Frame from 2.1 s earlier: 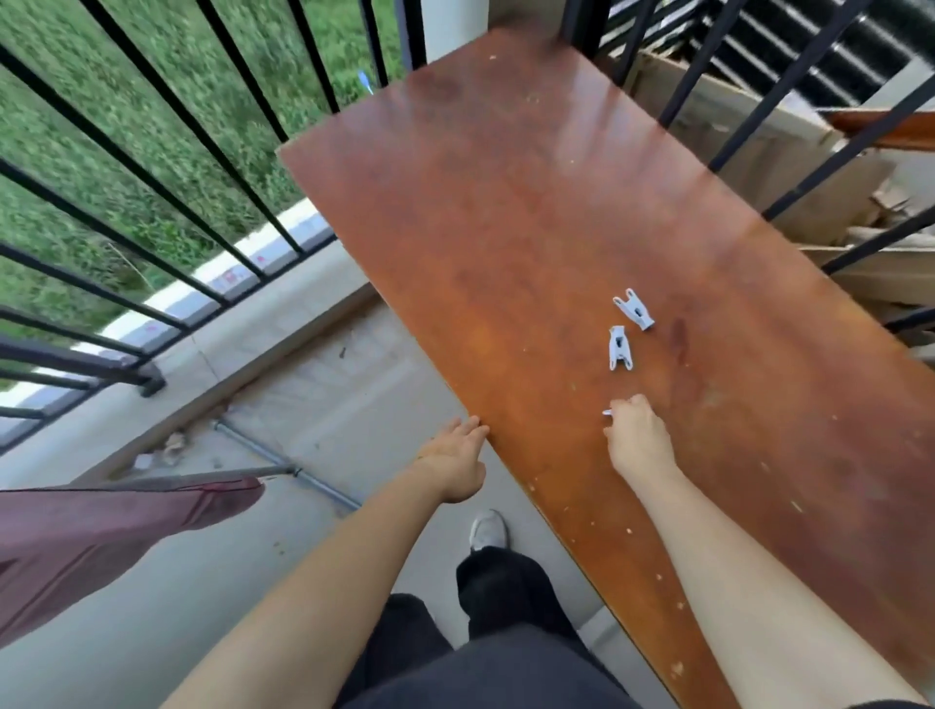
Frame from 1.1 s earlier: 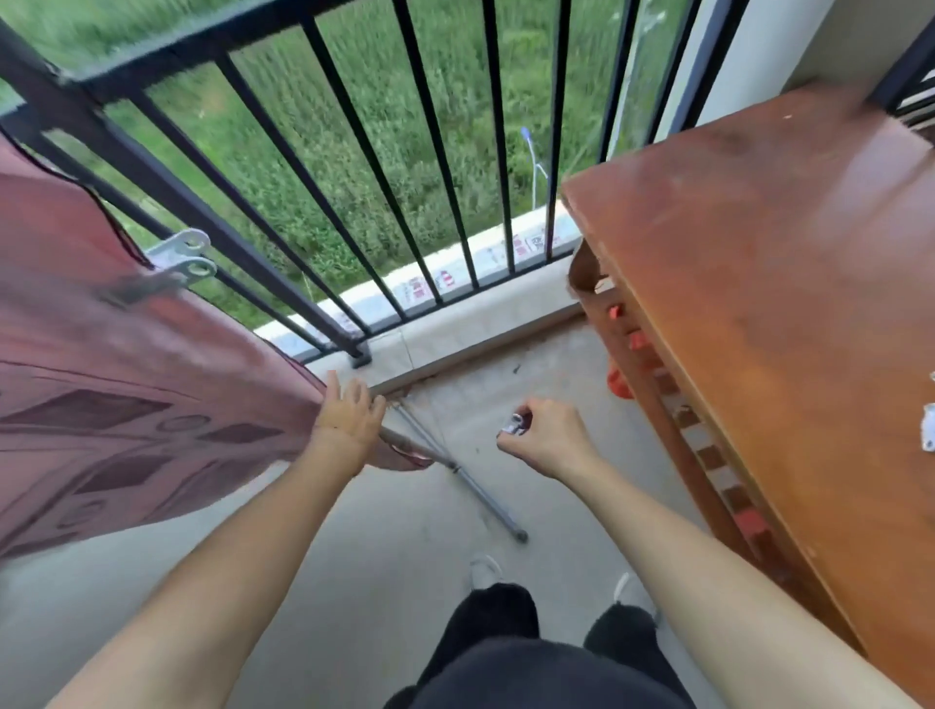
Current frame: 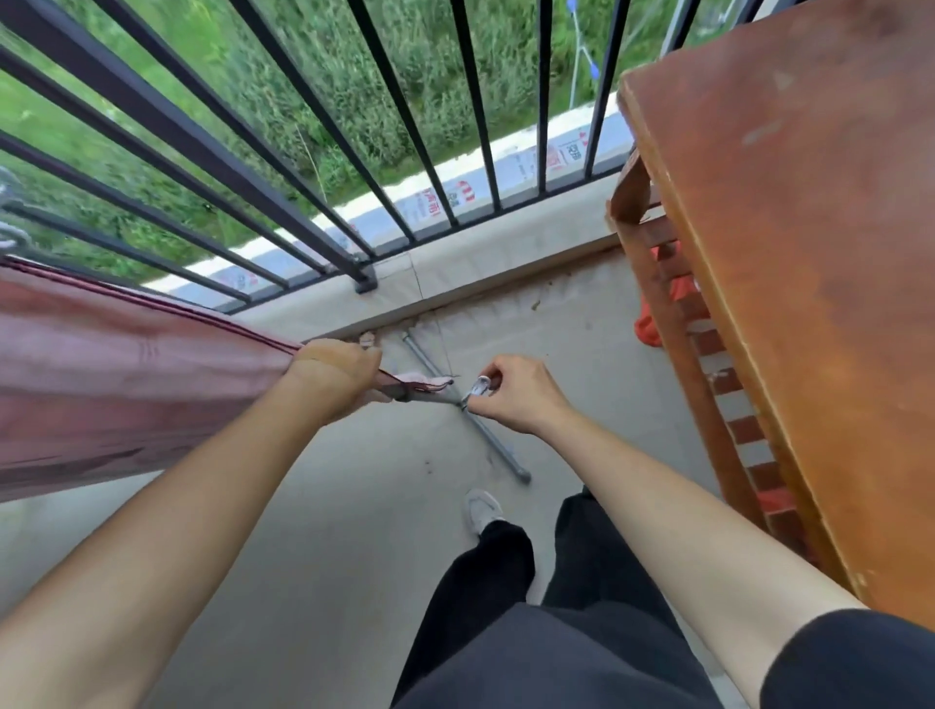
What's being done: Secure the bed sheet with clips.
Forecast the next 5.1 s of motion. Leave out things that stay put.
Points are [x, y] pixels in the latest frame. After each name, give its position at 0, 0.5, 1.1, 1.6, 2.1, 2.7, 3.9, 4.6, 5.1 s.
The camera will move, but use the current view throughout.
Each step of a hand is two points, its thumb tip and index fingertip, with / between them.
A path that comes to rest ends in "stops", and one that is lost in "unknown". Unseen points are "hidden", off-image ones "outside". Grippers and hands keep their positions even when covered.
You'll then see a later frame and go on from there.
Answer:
light grey plastic clip: [479, 387] [415, 383] [410, 364] [393, 359] [365, 367] [333, 328] [333, 328] hidden hidden
light grey plastic clip: outside outside outside outside outside outside outside [310, 444] outside
pink patterned bed sheet: [110, 373] [105, 348] [83, 354] [82, 355] [74, 357] outside stops
left hand: [387, 390]/[366, 358] [322, 332]/[315, 329] [330, 375]/[310, 374] [331, 345]/[350, 349] [330, 349]/[343, 346] [452, 342]/[431, 317] [857, 457]/[816, 417] [228, 551]/[204, 508] outside
right hand: [472, 402]/[480, 389] [426, 389]/[427, 373] [419, 374]/[425, 353] [413, 362]/[413, 349] [373, 379]/[374, 355] [638, 394]/[664, 350] outside [337, 463]/[331, 455] outside

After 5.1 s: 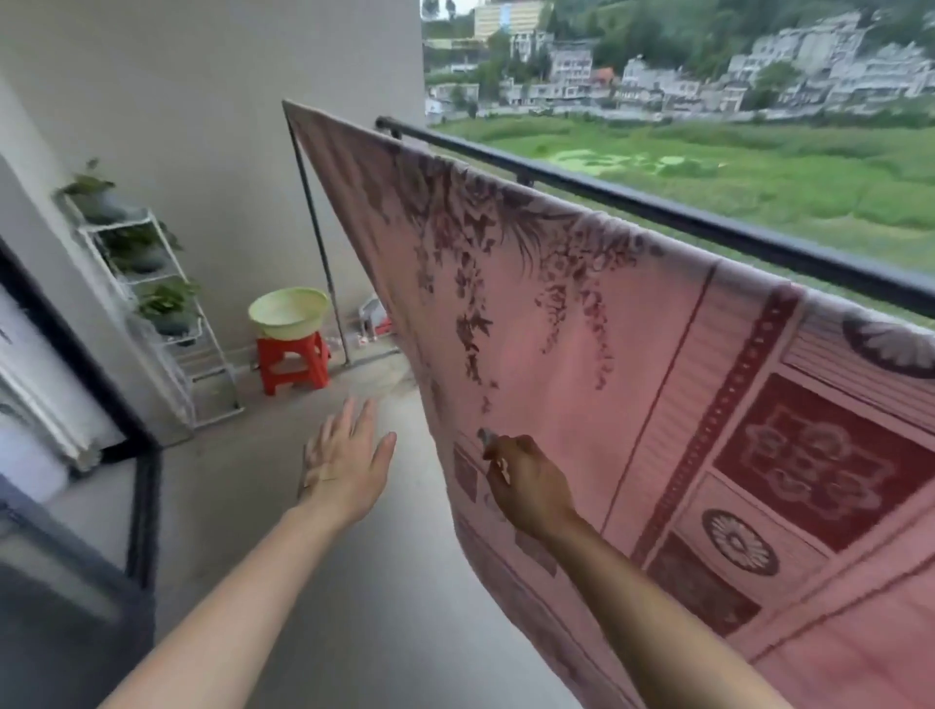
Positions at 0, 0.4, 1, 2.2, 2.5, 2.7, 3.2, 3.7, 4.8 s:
light grey plastic clip: [488, 440] [380, 316] [273, 241] [271, 90] [287, 89] stops
pink patterned bed sheet: [614, 395] [614, 395] [614, 395] [614, 395] [255, 116] [257, 121] [259, 128] [277, 146] [283, 152]
left hand: [387, 433]/[368, 400] [317, 325]/[301, 304] [225, 241]/[213, 228] [270, 101]/[274, 99] [284, 98]/[289, 98] [286, 96]/[289, 99] [285, 110]/[294, 120] [291, 144]/[301, 144] [292, 157]/[295, 159]
right hand: [494, 465]/[487, 454] [390, 346]/[376, 322] [281, 256]/[283, 244] [276, 97]/[283, 93] [287, 91]/[297, 95] stops

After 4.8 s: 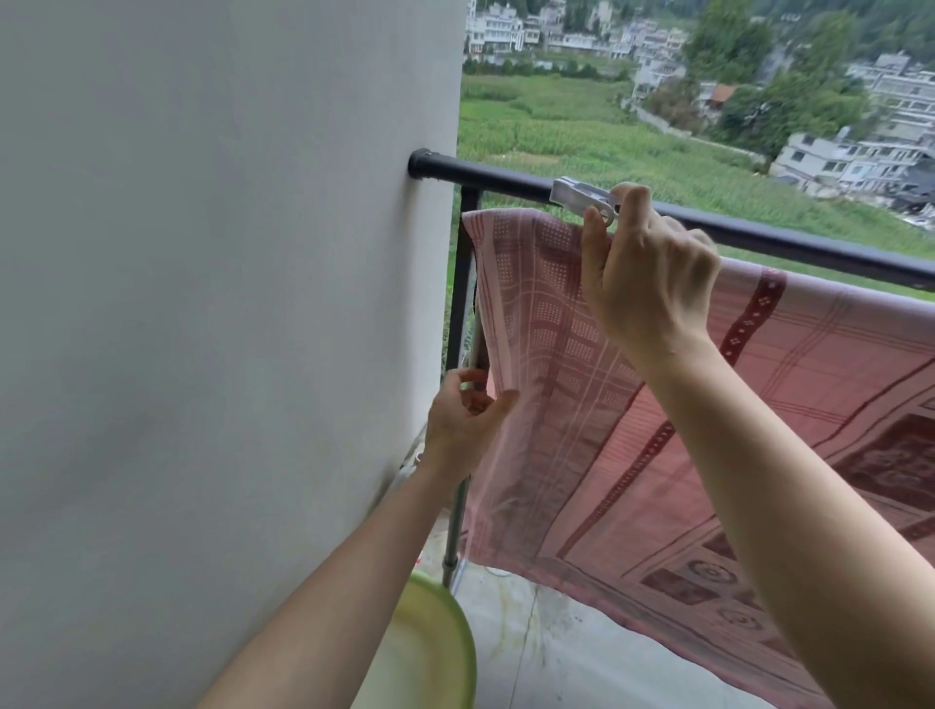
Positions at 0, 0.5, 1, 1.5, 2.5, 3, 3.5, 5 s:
light grey plastic clip: [583, 199] [579, 201] [574, 204] [555, 189] [428, 307] [440, 338] [424, 328] hidden
pink patterned bed sheet: [672, 453] [671, 452] [669, 453] [673, 457] [629, 467] [620, 462] outside outside
left hand: [514, 394]/[495, 387] [452, 332]/[458, 329] [453, 347]/[470, 357] [472, 364]/[480, 357] [462, 357]/[465, 351] [461, 359]/[457, 356] [388, 377]/[396, 377] outside
right hand: [600, 204]/[622, 200] [598, 204]/[618, 205] [591, 208]/[615, 204] [558, 210]/[588, 165] [397, 296]/[395, 278] [411, 333]/[406, 305] [444, 328]/[424, 297] unknown

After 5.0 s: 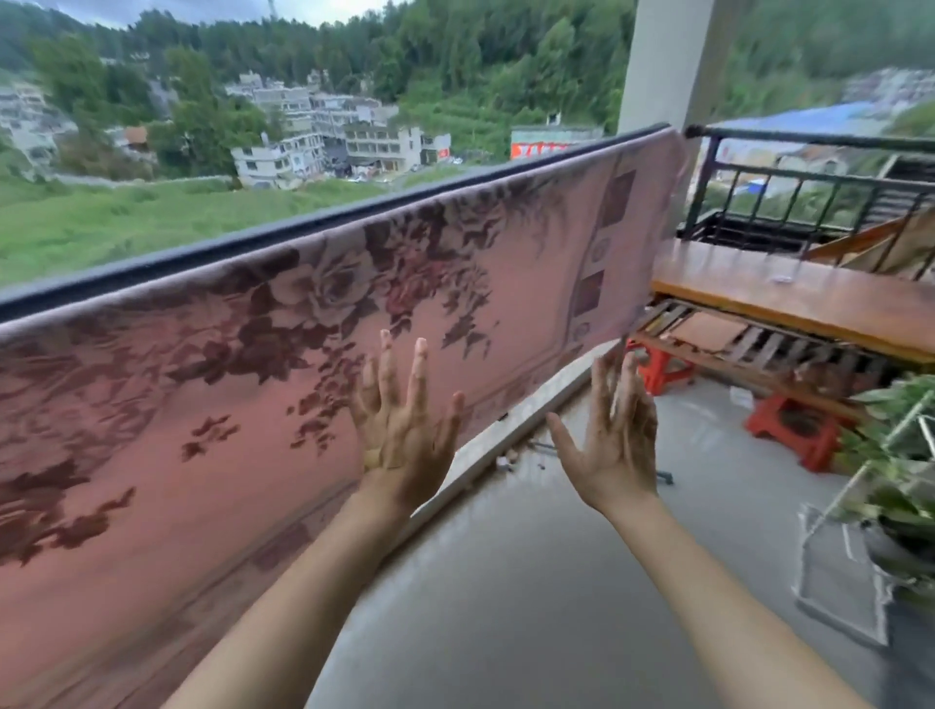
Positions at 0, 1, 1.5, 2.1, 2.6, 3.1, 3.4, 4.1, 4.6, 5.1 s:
light grey plastic clip: [782, 278] [782, 278] [782, 278] [782, 278] [779, 284] [729, 254] [709, 273] [680, 372] [517, 484] outside
left hand: [453, 398]/[417, 346] [809, 228]/[793, 204] [775, 206]/[762, 195] [763, 252]/[749, 248] [757, 281]/[740, 287] [723, 254]/[705, 256] [720, 268]/[694, 283] [770, 398]/[763, 437] [649, 579]/[655, 663] outside
right hand: [553, 416]/[604, 360] [871, 252]/[923, 222] [823, 223]/[849, 205] [797, 254]/[804, 249] [783, 284]/[783, 283] [731, 249]/[727, 251] [714, 268]/[705, 269] [693, 375]/[671, 374] [531, 495]/[504, 498] outside

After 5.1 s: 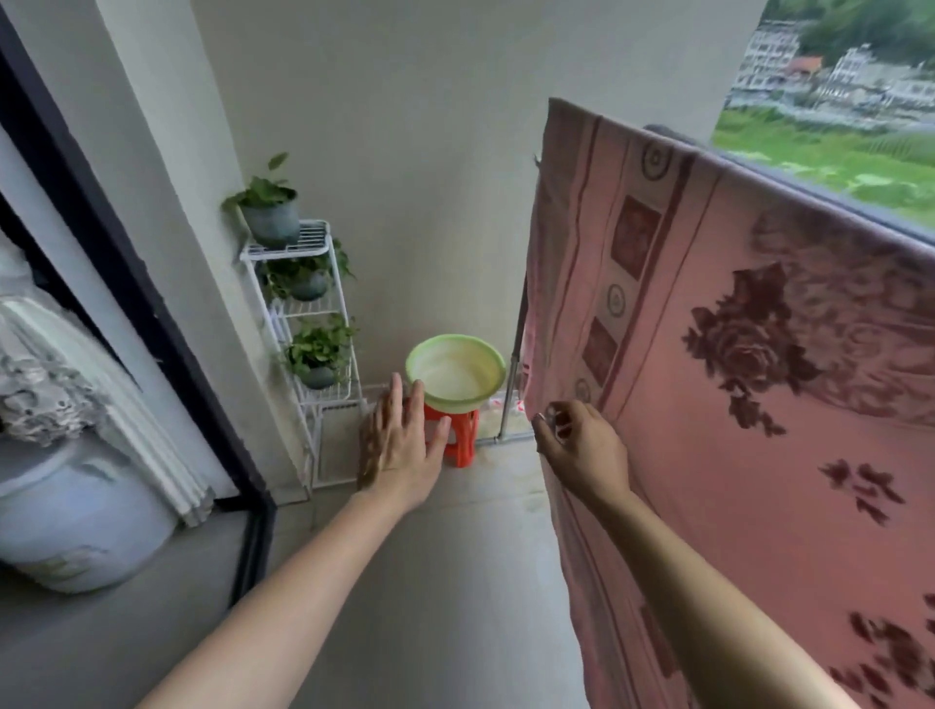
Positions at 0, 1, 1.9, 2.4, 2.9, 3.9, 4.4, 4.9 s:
light grey plastic clip: [554, 421] [536, 239] [534, 268] [525, 265] [520, 253] stops
pink patterned bed sheet: [745, 395] [745, 395] [621, 260] [608, 253] [595, 238] [593, 242] [604, 250] [611, 257]
left hand: [443, 417]/[416, 382] [489, 241]/[483, 224] [528, 275]/[522, 282] [529, 255]/[539, 260] [529, 251]/[527, 253] [531, 254]/[532, 256] [519, 280]/[533, 277] [519, 289]/[523, 287]
right hand: [540, 419]/[551, 414] [530, 236]/[536, 238] [532, 263]/[541, 267] [525, 261]/[532, 266] [518, 247]/[527, 251] stops

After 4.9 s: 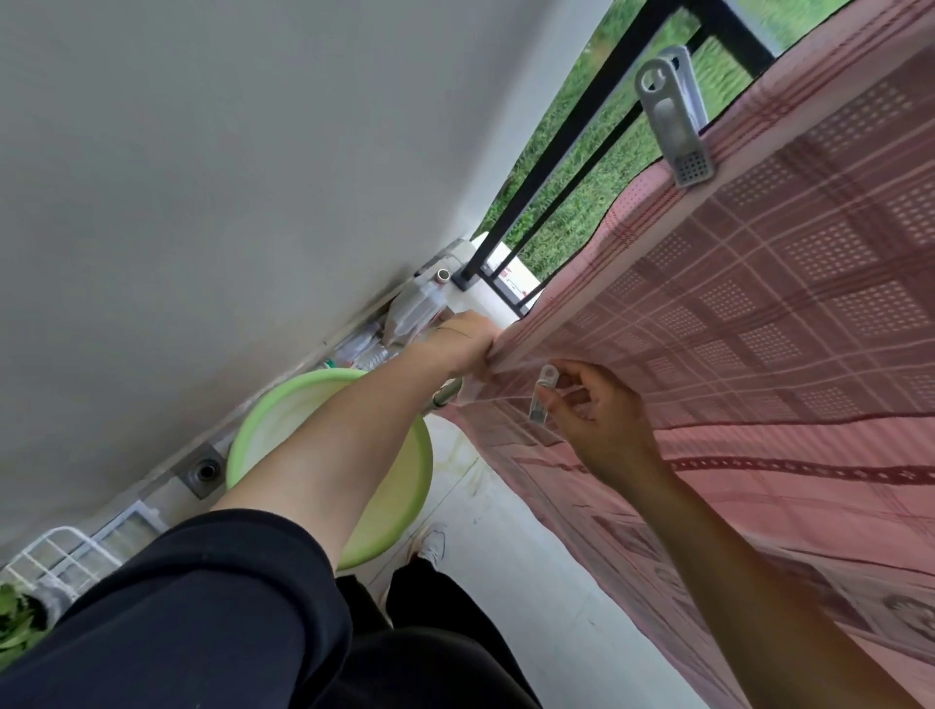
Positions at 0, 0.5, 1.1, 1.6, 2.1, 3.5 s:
light grey plastic clip: [544, 395] [525, 402] [517, 361] [515, 357] [518, 351] [462, 334]
pink patterned bed sheet: [760, 365] [732, 386] [753, 385] [732, 375] [726, 387] [673, 432]
left hand: [485, 385]/[482, 364] [487, 338]/[490, 333] [500, 349]/[511, 350] [485, 293]/[491, 298] [493, 367]/[482, 360] [455, 359]/[455, 353]
right hand: [544, 387]/[548, 369] [523, 396]/[531, 378] [509, 364]/[516, 341] [506, 364]/[508, 337] [509, 359]/[511, 331] [446, 328]/[461, 309]

